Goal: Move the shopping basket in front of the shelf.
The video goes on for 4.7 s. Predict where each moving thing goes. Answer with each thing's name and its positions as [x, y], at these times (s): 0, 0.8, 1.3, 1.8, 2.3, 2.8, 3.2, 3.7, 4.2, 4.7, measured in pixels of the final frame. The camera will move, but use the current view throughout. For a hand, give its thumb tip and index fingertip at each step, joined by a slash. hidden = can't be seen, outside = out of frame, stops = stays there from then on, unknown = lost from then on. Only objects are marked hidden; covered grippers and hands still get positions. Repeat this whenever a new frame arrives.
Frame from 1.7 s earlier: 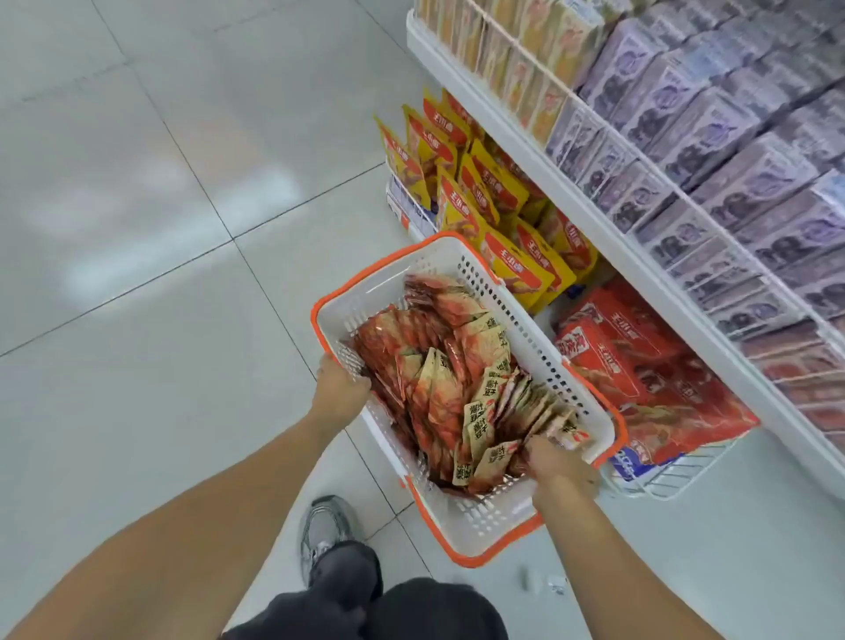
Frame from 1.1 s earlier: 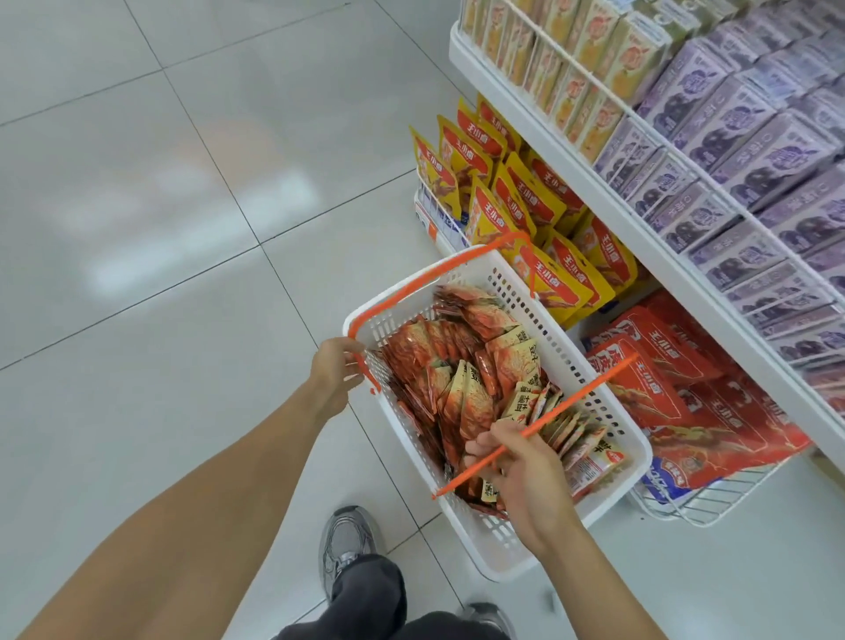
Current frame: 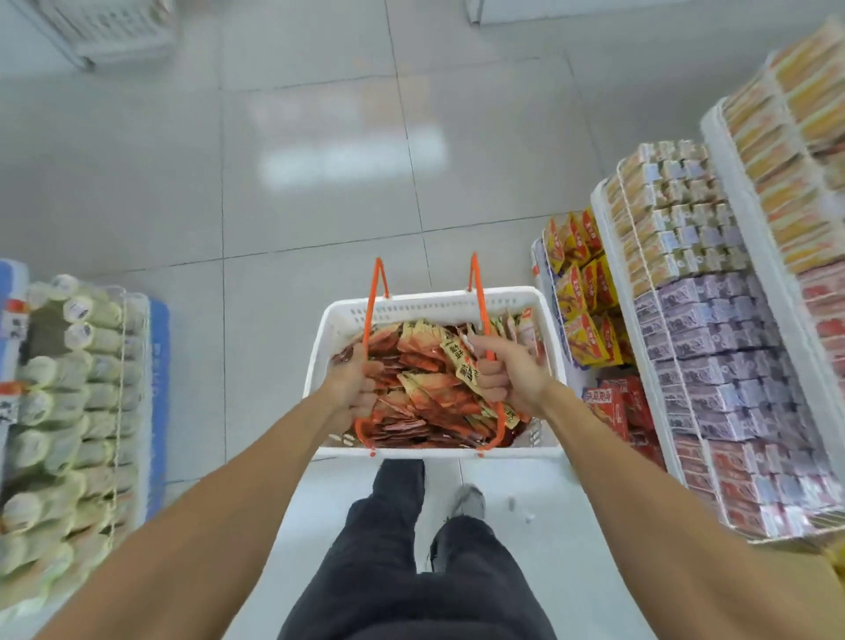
white shopping basket with orange handles: [436, 376] [441, 19] outside outside outside outside outside outside outside outside
left hand: [364, 336]/[377, 370] outside outside outside outside outside outside outside outside outside
right hand: [468, 338]/[487, 355] outside outside outside outside outside outside outside outside outside

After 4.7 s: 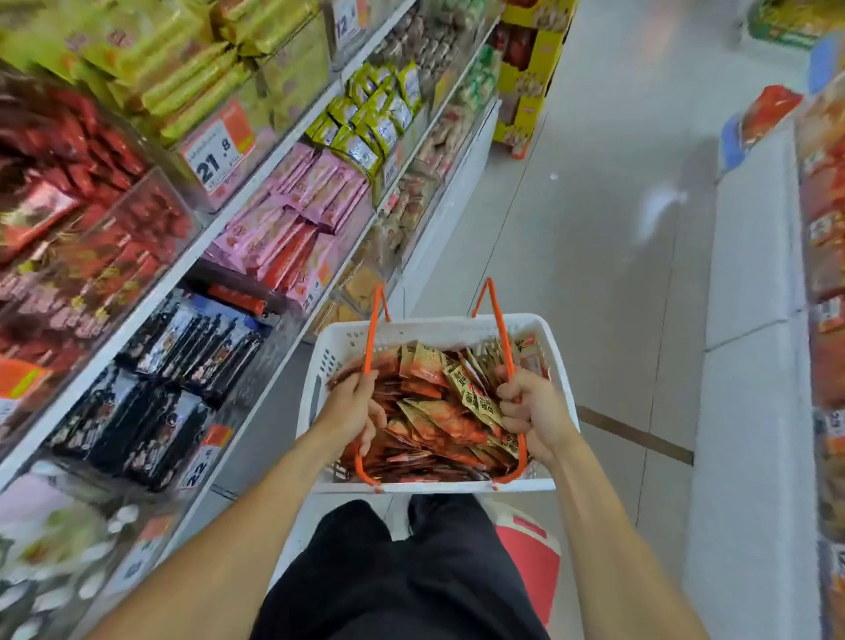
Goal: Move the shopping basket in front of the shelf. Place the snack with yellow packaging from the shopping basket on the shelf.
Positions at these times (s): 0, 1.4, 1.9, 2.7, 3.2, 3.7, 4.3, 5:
white shopping basket with orange handles: [436, 405] [375, 532] [374, 530] [385, 535] stops
yellow dried tofu snack packet: hidden hidden hidden [352, 507] [327, 520] [208, 547] [84, 579] [46, 577]
left hand: [371, 374]/[385, 380] [344, 576]/[359, 580] [341, 619]/[364, 611] [352, 518]/[350, 523] [337, 538]/[337, 535] [237, 595]/[222, 601] [199, 625]/[196, 623] [193, 621]/[188, 621]
right hand: [503, 395]/[501, 380] [396, 461]/[403, 470] [405, 447]/[413, 460] [364, 504]/[351, 495] [343, 525]/[344, 516] [255, 571]/[236, 567] [122, 593]/[109, 588] [77, 593]/[91, 565]

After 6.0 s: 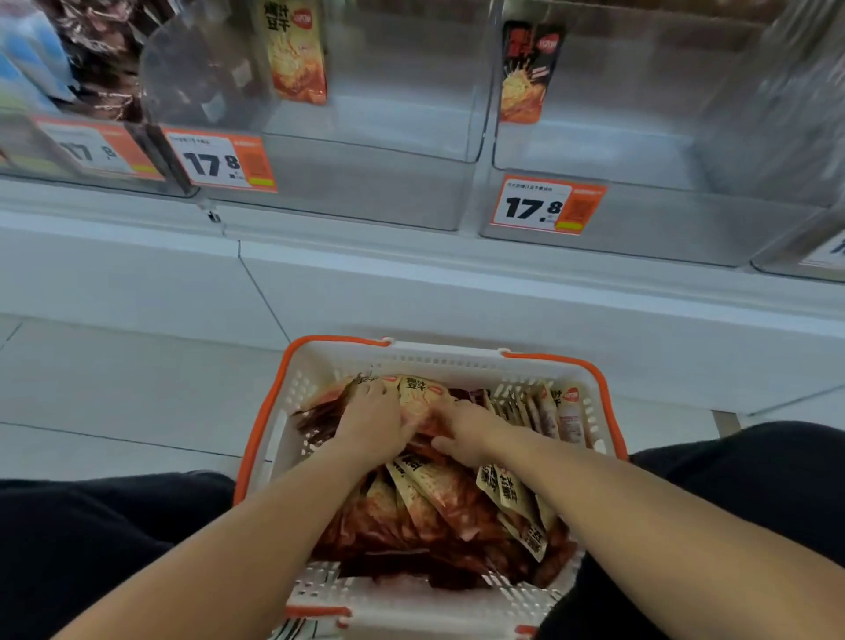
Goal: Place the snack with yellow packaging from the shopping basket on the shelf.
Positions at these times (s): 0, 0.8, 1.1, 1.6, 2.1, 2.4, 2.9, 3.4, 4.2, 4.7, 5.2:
yellow dried tofu snack packet: [420, 402] [428, 361] [399, 206] [312, 67] [299, 57] [300, 56] [295, 70] stops
yellow dried tofu snack packet: hidden hidden [414, 400] [414, 400] [414, 400] [414, 400] [414, 400] [414, 400] [402, 408] [410, 408] [356, 220]
left hand: [417, 414]/[391, 398] [411, 354]/[407, 341] [365, 171]/[345, 160] [269, 152]/[256, 146] [274, 149]/[267, 147] [273, 151]/[265, 150] [322, 182]/[322, 173] [392, 416]/[380, 383] [395, 421]/[379, 395] [410, 417]/[386, 381] [345, 208]/[356, 201]
right hand: [432, 440]/[435, 398] [444, 373]/[464, 323] [403, 210]/[402, 187] [314, 72]/[314, 58] [300, 53]/[325, 41] [300, 55]/[337, 46] [355, 175]/[351, 161] [423, 407]/[433, 377] [402, 445]/[401, 386] [405, 426]/[407, 384] [358, 233]/[364, 205]

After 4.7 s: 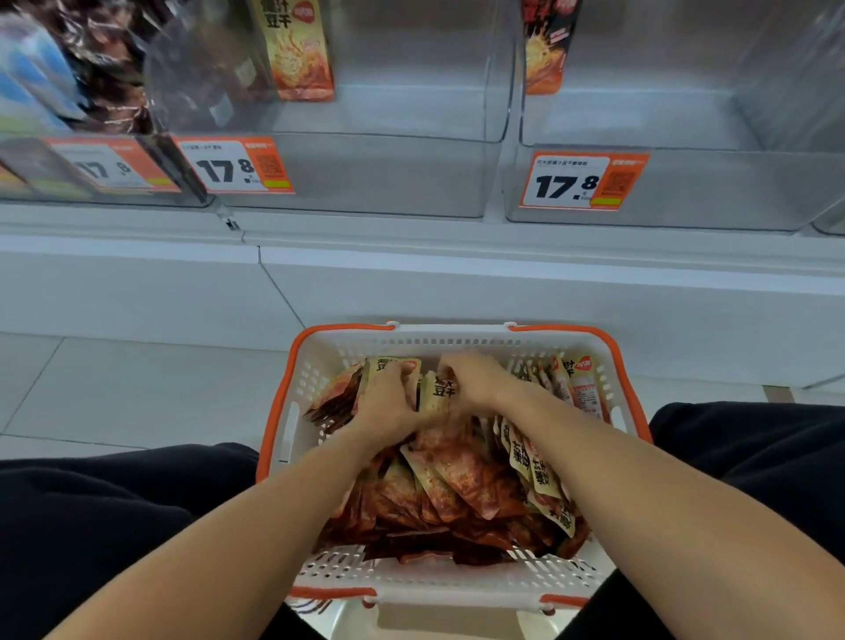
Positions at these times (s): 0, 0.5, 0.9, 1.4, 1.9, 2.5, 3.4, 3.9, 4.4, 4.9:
yellow dried tofu snack packet: [442, 402] [376, 215] [316, 10] [301, 49] [293, 43] [293, 43] [293, 43] [293, 43] [293, 43] hidden
yellow dried tofu snack packet: hidden [440, 408] [440, 408] [440, 408] [440, 408] [435, 405] [355, 279] [263, 83] [294, 63] [292, 54]
left hand: [445, 414]/[417, 378] [367, 204]/[376, 195] [250, 105]/[236, 93] [239, 110]/[253, 137] [254, 123]/[249, 143] [373, 390]/[373, 383] [341, 257]/[342, 251] [235, 106]/[221, 85] [256, 159]/[232, 137] [258, 163]/[232, 140]
right hand: [440, 422]/[438, 379] [381, 229]/[385, 198] [314, 30]/[339, 1] [297, 55]/[328, 41] [301, 31]/[309, 22] [421, 370]/[441, 380] [369, 299]/[366, 275] [271, 88]/[269, 57] [305, 71]/[314, 49] [290, 54]/[336, 42]

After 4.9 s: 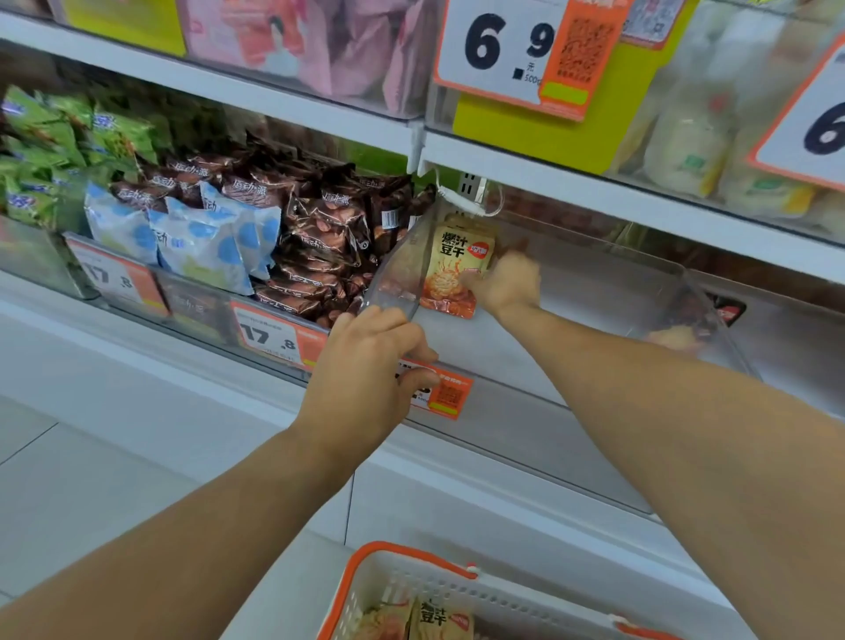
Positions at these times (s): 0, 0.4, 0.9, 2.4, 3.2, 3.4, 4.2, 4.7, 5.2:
yellow dried tofu snack packet: [442, 624] [442, 624] outside [505, 438] [453, 272] [454, 270] [445, 266] stops
left hand: [434, 388]/[425, 366] [436, 387]/[427, 362] [447, 632]/[419, 629] [528, 417]/[534, 413] [432, 372]/[422, 353] [432, 372]/[424, 352] [494, 542]/[489, 538] outside outside
right hand: [457, 269]/[496, 270] [524, 340]/[544, 333] outside [550, 483]/[575, 466] [458, 282]/[477, 289] [456, 277]/[479, 304] outside outside outside/[500, 633]

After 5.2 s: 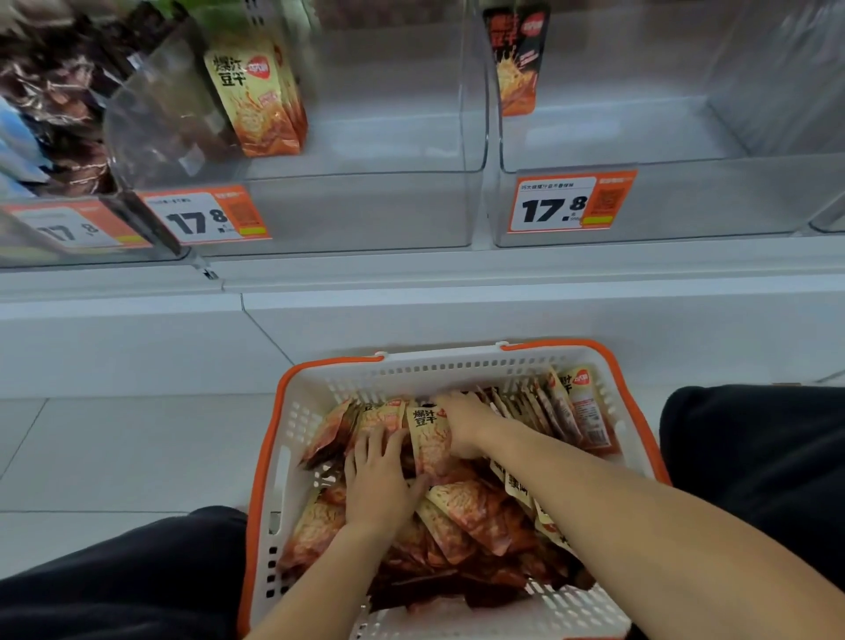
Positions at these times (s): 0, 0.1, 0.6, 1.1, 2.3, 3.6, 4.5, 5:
yellow dried tofu snack packet: [432, 438] [431, 436] [395, 374] [286, 142] [245, 106] stops
yellow dried tofu snack packet: [380, 420] [380, 420] [380, 420] [380, 420] [380, 420] [385, 427] [281, 315] [230, 67]
left hand: [432, 465]/[405, 423] [432, 467]/[403, 422] [398, 387]/[394, 380] [260, 175]/[236, 147] [219, 230]/[199, 197] [348, 465]/[341, 420] [264, 292]/[255, 286] [164, 158]/[121, 108]
right hand: [441, 464]/[431, 392] [435, 463]/[430, 398] [407, 371]/[405, 343] [273, 143]/[271, 104] [287, 113]/[300, 97] [383, 433]/[416, 411] [284, 342]/[289, 310] [235, 91]/[236, 50]

